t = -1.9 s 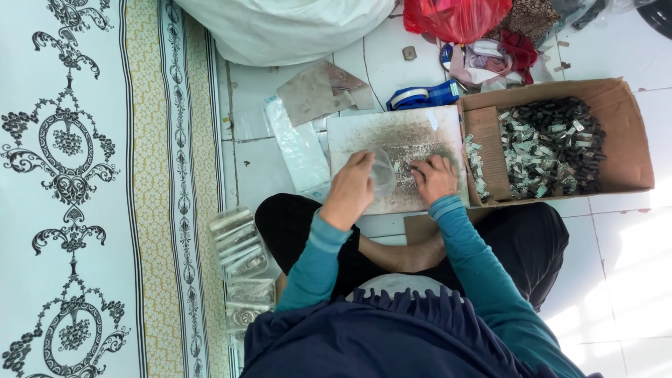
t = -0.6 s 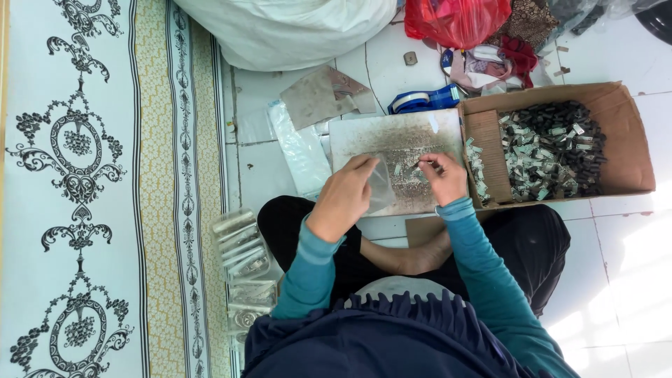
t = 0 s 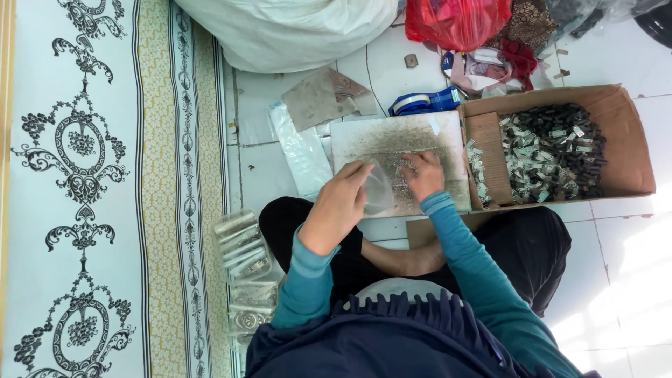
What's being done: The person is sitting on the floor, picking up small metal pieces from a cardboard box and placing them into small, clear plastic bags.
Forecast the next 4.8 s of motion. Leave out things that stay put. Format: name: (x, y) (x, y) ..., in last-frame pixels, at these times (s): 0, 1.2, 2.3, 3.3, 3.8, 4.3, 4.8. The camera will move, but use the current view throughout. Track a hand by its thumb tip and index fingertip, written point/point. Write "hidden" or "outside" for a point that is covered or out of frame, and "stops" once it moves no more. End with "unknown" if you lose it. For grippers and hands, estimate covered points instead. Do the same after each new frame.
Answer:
small clear plastic bag: (377, 189) (360, 190) (385, 188) (393, 179) (380, 188) (409, 182) (403, 188)
left hand: (361, 184)/(372, 161) (342, 195)/(349, 165) (375, 183)/(382, 158) (382, 177)/(387, 156) (367, 189)/(375, 159) (402, 178)/(408, 155) (388, 189)/(397, 156)
right hand: (402, 166)/(406, 156) (426, 175)/(427, 167) (422, 175)/(421, 167) (426, 164)/(426, 157) (422, 180)/(427, 179) (419, 173)/(426, 168) (445, 158)/(445, 152)

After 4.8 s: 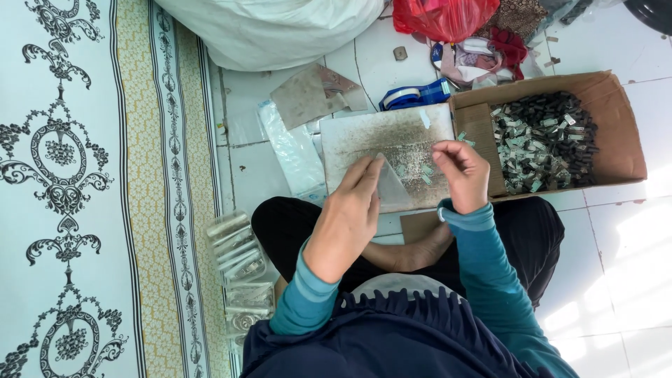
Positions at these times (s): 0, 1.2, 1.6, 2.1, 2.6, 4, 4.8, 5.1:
small clear plastic bag: (390, 187) (396, 177) (373, 180) (383, 181) (392, 177) (389, 182) (399, 181) (359, 183)
left hand: (375, 188)/(382, 155) (384, 178)/(390, 154) (354, 184)/(360, 151) (369, 176)/(374, 153) (378, 173)/(387, 150) (375, 178)/(383, 155) (384, 178)/(391, 152) (337, 193)/(344, 156)
right hand: (433, 153)/(433, 146) (422, 163)/(423, 160) (424, 175)/(425, 170) (418, 176)/(423, 171) (423, 172)/(422, 166) (424, 184)/(430, 176) (417, 168)/(412, 163) (422, 180)/(420, 168)

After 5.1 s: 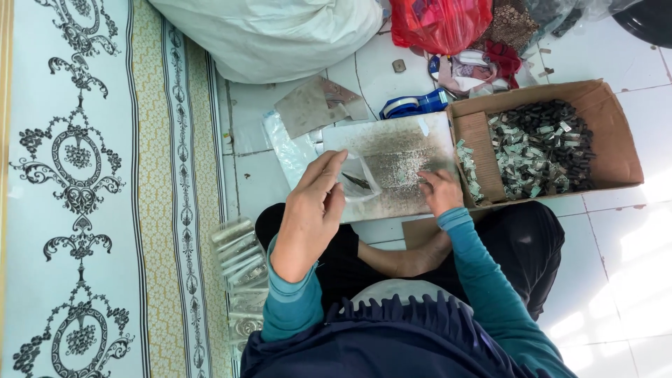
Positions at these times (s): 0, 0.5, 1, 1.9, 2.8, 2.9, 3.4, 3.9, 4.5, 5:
small clear plastic bag: (358, 180) (388, 181) (359, 178) (391, 178) (387, 174) (389, 175) (390, 170) (384, 166) (390, 148) (376, 146)
left hand: (337, 188)/(344, 154) (381, 181)/(387, 157) (342, 185)/(347, 153) (375, 178)/(383, 152) (374, 176)/(380, 149) (376, 174)/(381, 149) (376, 174)/(382, 145) (368, 168)/(373, 143) (368, 147)/(372, 118) (337, 147)/(332, 123)
right hand: (422, 184)/(420, 172) (425, 167)/(425, 160) (404, 171)/(408, 161) (414, 158)/(413, 152) (418, 170)/(422, 167) (421, 167)/(425, 161) (402, 165)/(403, 156) (408, 173)/(411, 171) (394, 164)/(409, 130) (379, 156)/(386, 146)

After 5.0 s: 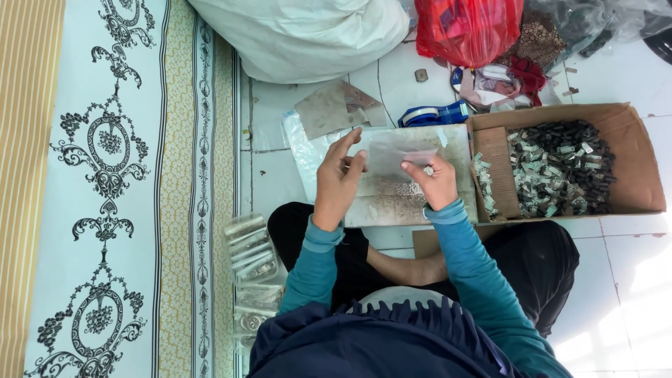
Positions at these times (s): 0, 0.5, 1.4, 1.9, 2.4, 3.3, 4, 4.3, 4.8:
small clear plastic bag: (397, 154) (400, 145) (387, 187) (391, 208) (391, 209) (394, 179) (387, 201) stops
left hand: (360, 153)/(356, 128) (315, 180)/(315, 162) (364, 177)/(365, 165) (391, 201)/(394, 189) (395, 209)/(401, 185) (377, 155)/(387, 160) (386, 194)/(386, 183) (380, 178)/(376, 167) (372, 180)/(375, 173)
right hand: (398, 165)/(406, 155) (394, 151)/(400, 141) (394, 212)/(393, 207) (398, 224)/(395, 215) (406, 226)/(393, 212) (405, 158)/(400, 157) (398, 232)/(389, 222) (395, 233)/(389, 222) (391, 232)/(388, 222)

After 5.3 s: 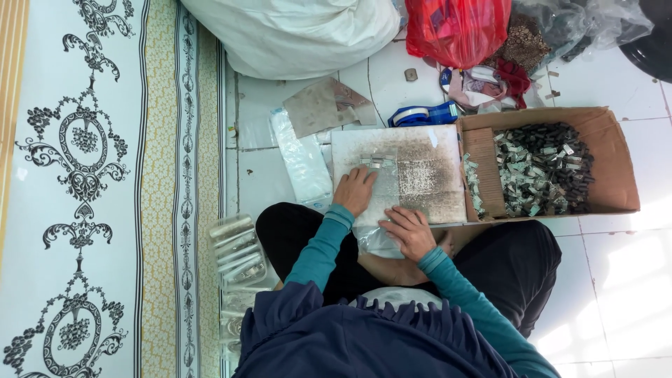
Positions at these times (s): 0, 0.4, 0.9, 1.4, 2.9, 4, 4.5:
small clear plastic bag: (379, 203) (380, 190) (376, 182) (379, 183) (380, 176) stops
left hand: (371, 186)/(374, 175) (377, 191)/(384, 186) (361, 192)/(361, 189) (376, 200)/(373, 181) (365, 176)/(361, 180) (376, 191)/(373, 189) (368, 181)/(367, 181)
right hand: (385, 232)/(379, 223) (386, 221)/(383, 215) (386, 184)/(390, 175) (397, 181)/(393, 175) (394, 178)/(398, 179) (389, 196)/(391, 185) (392, 181)/(399, 182)

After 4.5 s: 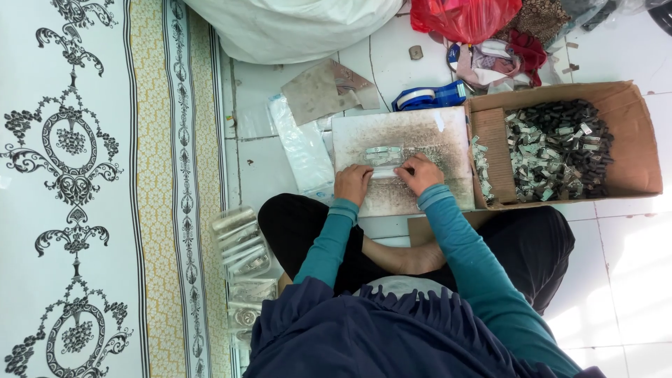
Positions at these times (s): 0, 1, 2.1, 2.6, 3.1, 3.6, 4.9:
small clear plastic bag: (384, 163) (382, 157) (382, 156) (380, 154) (381, 155) (381, 151) (380, 150)
left hand: (371, 171)/(371, 171) (371, 169)/(370, 167) (374, 163)/(372, 161) (367, 160)/(380, 156) (367, 162)/(378, 161) (365, 159)/(378, 157) (365, 159)/(379, 154)
right hand: (396, 170)/(404, 170) (398, 163)/(403, 162) (398, 157)/(401, 155) (396, 155)/(404, 158) (435, 114)/(439, 111) (454, 84)/(451, 87) (472, 79)/(471, 68)

